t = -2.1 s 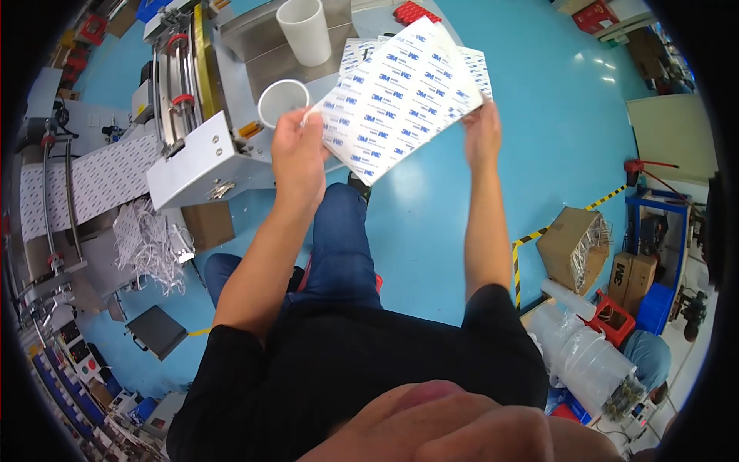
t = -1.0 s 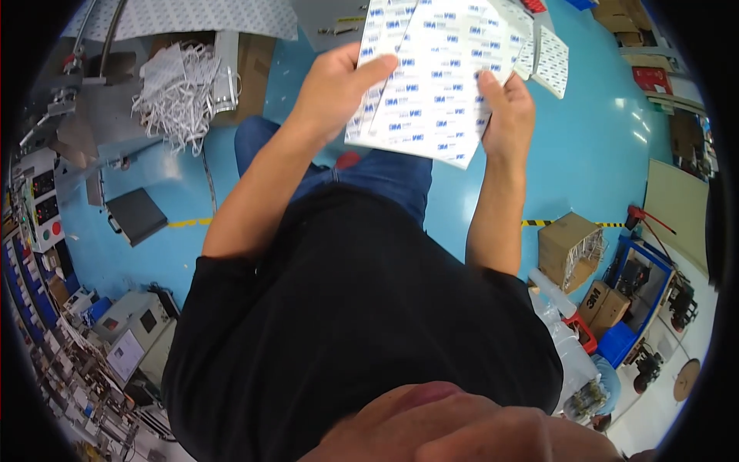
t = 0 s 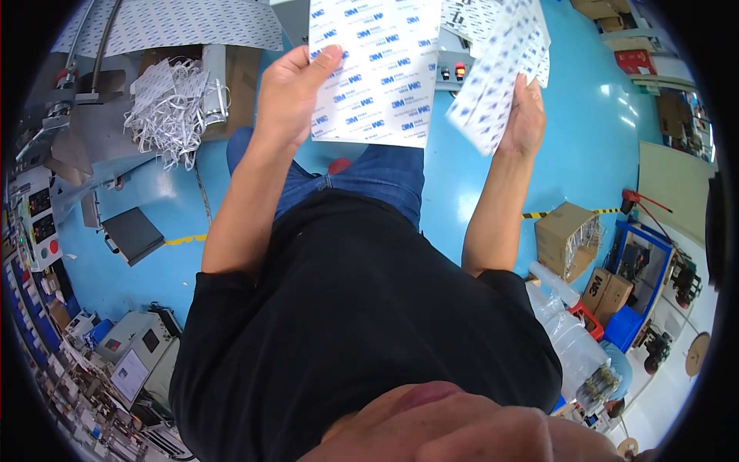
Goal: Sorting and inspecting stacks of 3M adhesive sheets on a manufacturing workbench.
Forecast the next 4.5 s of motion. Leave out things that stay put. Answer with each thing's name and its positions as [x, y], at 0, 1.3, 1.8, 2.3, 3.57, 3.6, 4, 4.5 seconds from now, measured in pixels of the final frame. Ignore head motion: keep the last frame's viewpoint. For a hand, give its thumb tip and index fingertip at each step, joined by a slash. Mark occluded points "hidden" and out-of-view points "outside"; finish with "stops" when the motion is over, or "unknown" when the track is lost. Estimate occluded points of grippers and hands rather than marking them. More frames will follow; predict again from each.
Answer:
stack of white 3M adhesive sheets: [375, 69] [409, 71] [288, 78] [330, 74] [285, 64] [288, 63] [271, 69] [280, 65]
left hand: [334, 50]/[344, 52] [373, 66]/[356, 47] [302, 61]/[361, 64] [305, 61]/[328, 59] [267, 65]/[279, 55] [265, 66]/[278, 56] [224, 80]/[221, 67] [230, 79]/[227, 68]
right hand: [525, 78]/[517, 54] [444, 88]/[443, 68] [393, 75]/[396, 66] [349, 72]/[340, 68] [353, 65]/[351, 65] [344, 66]/[340, 64] [324, 81]/[326, 92] [340, 76]/[351, 71]

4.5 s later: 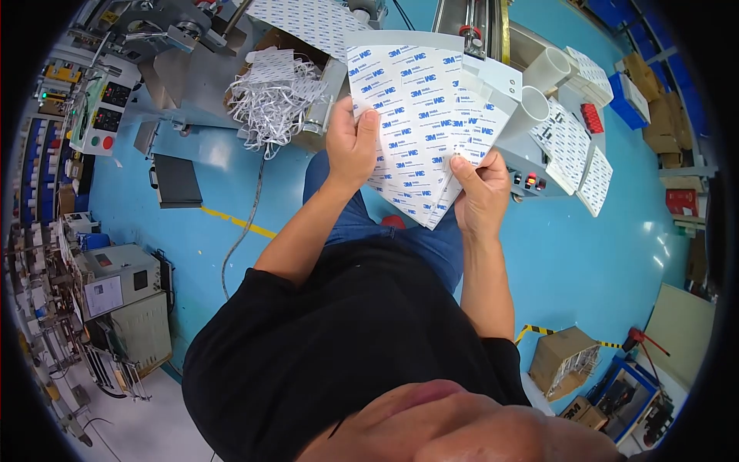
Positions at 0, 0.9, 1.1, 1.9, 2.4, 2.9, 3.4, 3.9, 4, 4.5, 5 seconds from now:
stack of white 3M adhesive sheets: [418, 125] [406, 128] [402, 128] [390, 125] [271, 118] [359, 133] [407, 132] [284, 125] [288, 128] [313, 141] [426, 153]
left hand: [372, 112]/[369, 100] [378, 130]/[382, 116] [372, 128]/[375, 113] [359, 120]/[361, 106] [307, 114]/[306, 120] [322, 117]/[344, 106] [374, 131]/[375, 117] [320, 111]/[335, 125] [326, 111]/[336, 130] [358, 111]/[382, 125] [392, 125]/[404, 140]
right hand: [461, 159]/[469, 158] [460, 153]/[466, 151] [455, 159]/[446, 148] [447, 161]/[444, 163] [513, 163]/[491, 189] [412, 132]/[395, 114] [442, 148]/[445, 131] [511, 164]/[506, 138] [509, 163]/[504, 138] [496, 153]/[498, 130] [491, 152]/[470, 137]

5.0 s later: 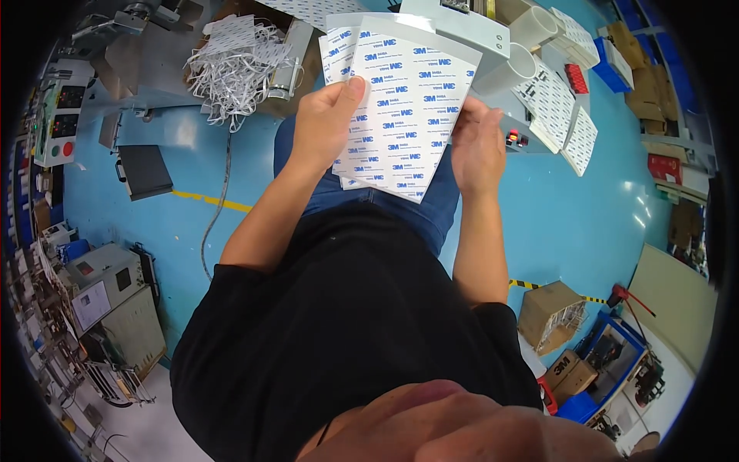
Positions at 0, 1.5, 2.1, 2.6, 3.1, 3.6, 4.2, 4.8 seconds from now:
stack of white 3M adhesive sheets: [400, 109] [408, 114] [417, 119] [400, 109] [440, 128] [439, 124] [404, 112] [452, 129]
left hand: [359, 81]/[373, 96] [377, 92]/[381, 106] [390, 105]/[359, 52] [375, 80]/[366, 61] [384, 62]/[394, 61] [409, 70]/[408, 77] [365, 45]/[341, 18] [424, 97]/[421, 101]
right hand: [474, 106]/[449, 90] [423, 132]/[419, 107] [460, 116]/[464, 100] [540, 135]/[529, 116] [487, 128]/[489, 110] [478, 131]/[478, 116] [535, 155]/[536, 136] [492, 124]/[498, 107]

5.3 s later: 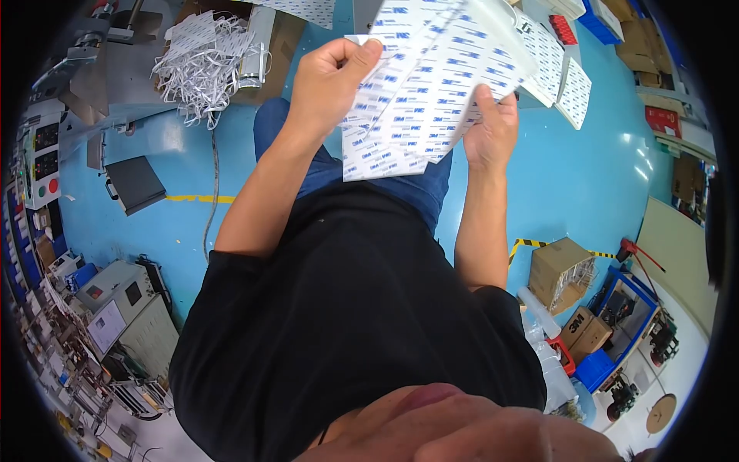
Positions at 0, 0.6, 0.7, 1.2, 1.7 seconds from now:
stack of white 3M adhesive sheets: [425, 88] [393, 94] [409, 100] [447, 145] [513, 130]
left hand: [375, 46]/[370, 68] [344, 22]/[355, 41] [364, 37]/[369, 54] [448, 116]/[441, 78] [522, 89]/[524, 62]
right hand: [487, 87]/[488, 69] [547, 112]/[541, 96] [526, 104]/[517, 89] [455, 175]/[459, 150] [519, 161]/[517, 136]

